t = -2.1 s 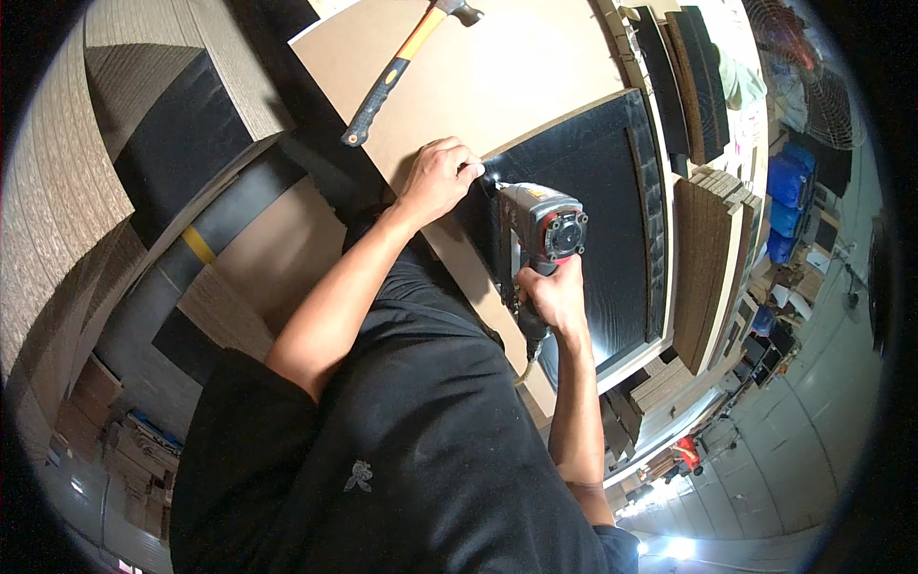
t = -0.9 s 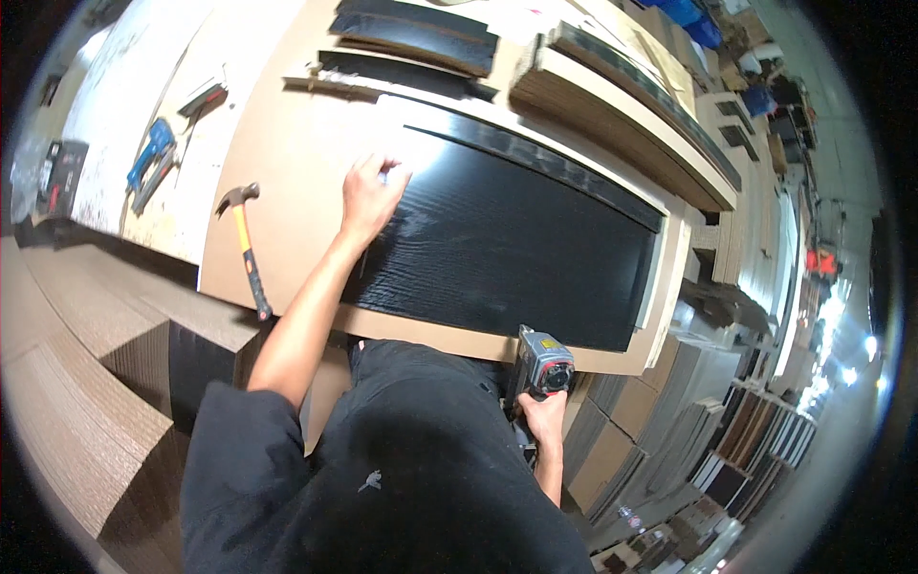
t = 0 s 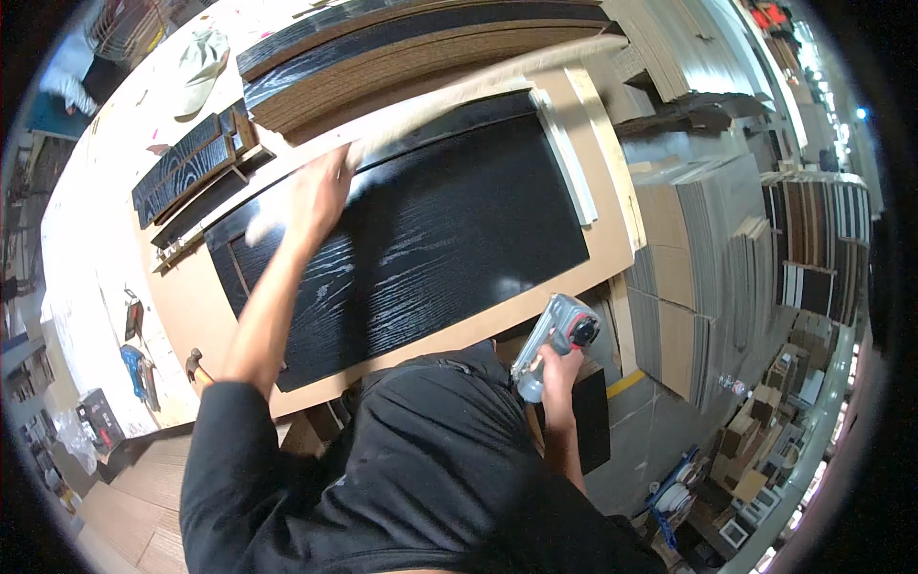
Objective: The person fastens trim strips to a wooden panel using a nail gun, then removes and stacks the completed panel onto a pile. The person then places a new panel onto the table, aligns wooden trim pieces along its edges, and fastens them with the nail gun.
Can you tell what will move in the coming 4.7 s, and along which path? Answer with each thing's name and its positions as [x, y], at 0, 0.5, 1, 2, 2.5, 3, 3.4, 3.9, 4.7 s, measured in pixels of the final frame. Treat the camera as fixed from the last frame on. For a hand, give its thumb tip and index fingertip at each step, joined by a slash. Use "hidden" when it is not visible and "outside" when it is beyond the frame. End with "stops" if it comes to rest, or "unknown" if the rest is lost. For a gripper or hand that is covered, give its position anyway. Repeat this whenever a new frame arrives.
grey and red pneumatic nail gun: [561, 334] [565, 347] [553, 384] [614, 309] [627, 260] [629, 260] [632, 259] [632, 256] [625, 154]
long black trim strip: [430, 108] [430, 321] [429, 314] [448, 313] [410, 333] stops
short black trim strip: [186, 172] [186, 172] [186, 172] [186, 172] [186, 172] [174, 168] [367, 181] [541, 213] [547, 186]
left hand: [356, 162]/[346, 148] [349, 364]/[335, 360] [413, 347]/[400, 304] [433, 334]/[439, 305] [400, 266]/[386, 234] [200, 186]/[195, 156] [378, 158]/[355, 121] [532, 147]/[491, 129] [553, 197]/[544, 170]
right hand: [540, 349]/[549, 331] [554, 351]/[557, 344] [535, 390]/[540, 383] [600, 320]/[602, 309] [617, 265]/[619, 255] [622, 269]/[625, 258] [625, 268]/[623, 263] [624, 267]/[623, 267] [630, 176]/[617, 160]

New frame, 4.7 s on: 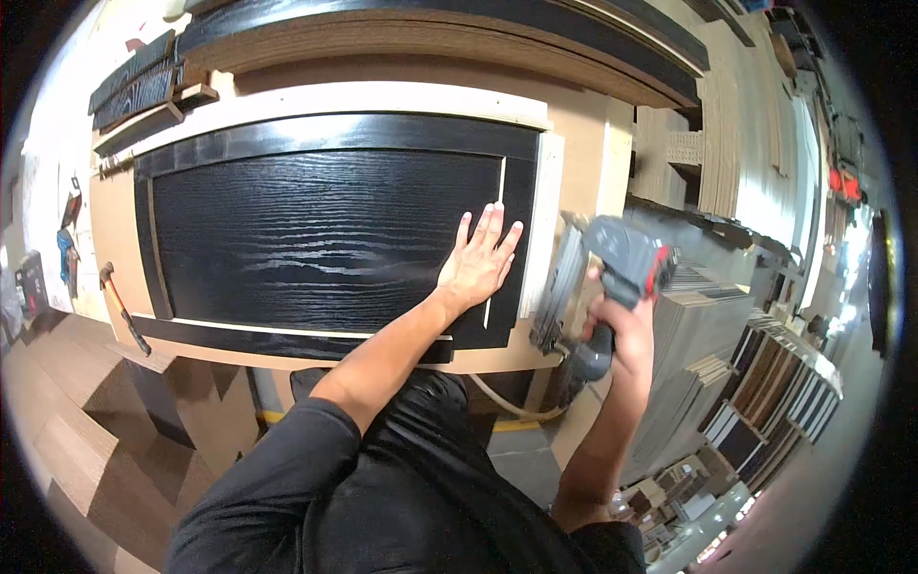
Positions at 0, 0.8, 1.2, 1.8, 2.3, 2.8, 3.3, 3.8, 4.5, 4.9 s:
grey and red pneumatic nail gun: [611, 276] [558, 195] [557, 195] [550, 298] [545, 275] [549, 277] [546, 287] [549, 343] [521, 366] [523, 361]
left hand: [510, 258]/[517, 224] [515, 264]/[520, 232] [514, 263]/[519, 229] [483, 227]/[501, 201] [479, 234]/[503, 202] unknown
right hand: [599, 305]/[598, 275] [551, 231]/[545, 220] [550, 235]/[544, 222] [536, 329]/[536, 309] [534, 312]/[534, 289] [537, 315]/[536, 292] [532, 321]/[533, 299] [527, 371]/[531, 349] [504, 392]/[507, 372] [504, 390]/[510, 371]

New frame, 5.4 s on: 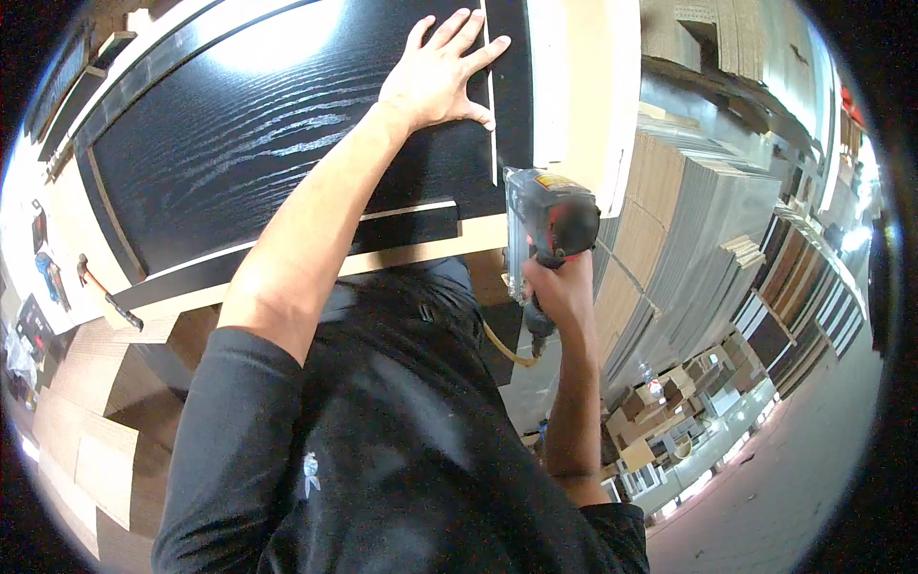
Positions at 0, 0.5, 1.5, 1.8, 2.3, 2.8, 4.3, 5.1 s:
grey and red pneumatic nail gun: [548, 224] [557, 282] [583, 229] [590, 237] [592, 168] [596, 146] stops
long black trim strip: [258, 260] [258, 260] [344, 232] [349, 230] [343, 231] [328, 214] [326, 210] [325, 218]
left hand: [490, 122]/[503, 39] [398, 220]/[402, 135] [416, 211]/[422, 166] [411, 210]/[419, 167] [419, 222]/[417, 165] [149, 275]/[129, 291] [154, 269]/[156, 270] [419, 218]/[444, 191]
right hand: [535, 262]/[535, 239] [532, 300]/[534, 298] [552, 237]/[552, 230] [558, 242]/[558, 236] [565, 177]/[596, 175] [519, 179]/[536, 164] [520, 176]/[532, 180] [515, 182]/[529, 185]

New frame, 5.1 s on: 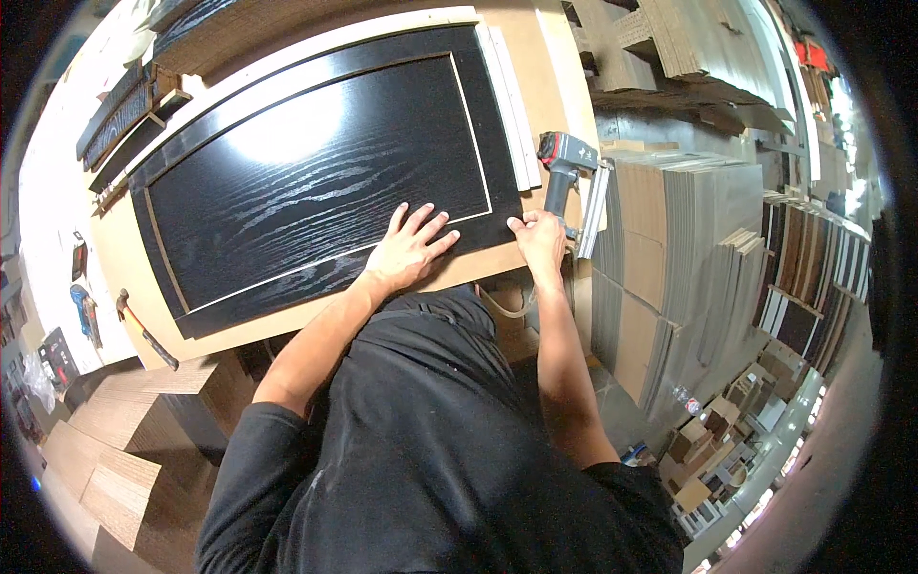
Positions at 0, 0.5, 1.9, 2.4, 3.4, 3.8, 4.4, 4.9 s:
grey and red pneumatic nail gun: [571, 171] [578, 176] [541, 245] [528, 269] [456, 269] [452, 267] [382, 287] [362, 292]
left hand: [436, 262]/[454, 236] [446, 264]/[464, 239] [445, 267]/[460, 240] [432, 264]/[429, 221] unknown
right hand: [512, 221]/[525, 223] [563, 199]/[597, 187] [537, 269]/[543, 259] [530, 294]/[529, 281] [471, 298]/[476, 288] [471, 297]/[478, 289] [411, 314]/[415, 302] [395, 318]/[404, 307]

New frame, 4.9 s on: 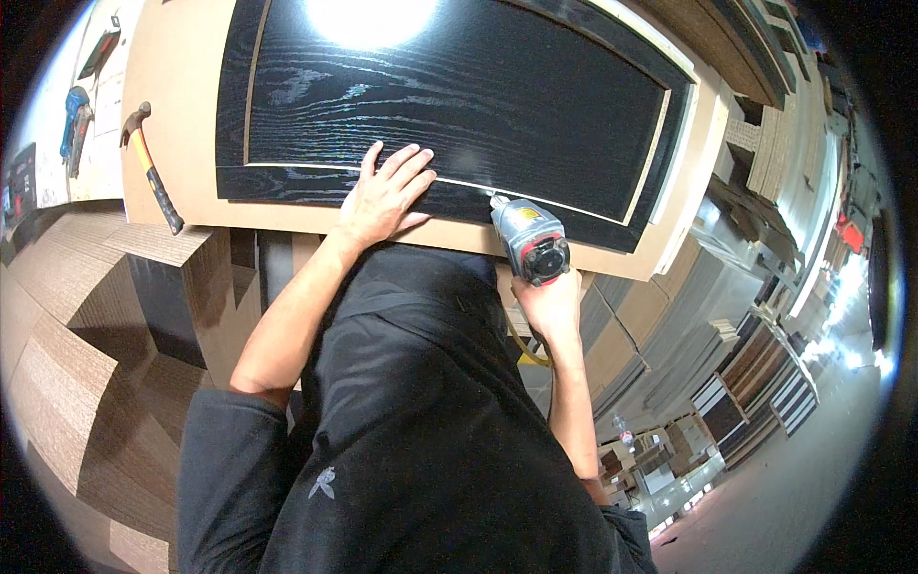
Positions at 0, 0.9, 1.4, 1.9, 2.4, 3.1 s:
grey and red pneumatic nail gun: [534, 244] [498, 238] [450, 227] [436, 224] [430, 226] [326, 192]
left hand: [425, 217]/[432, 173] [371, 208]/[374, 159] [340, 206]/[337, 159] unknown
right hand: [523, 275]/[529, 266] [487, 272]/[494, 264] [440, 265]/[449, 254] [424, 256]/[436, 253] [426, 261]/[433, 248] [329, 231]/[334, 211]

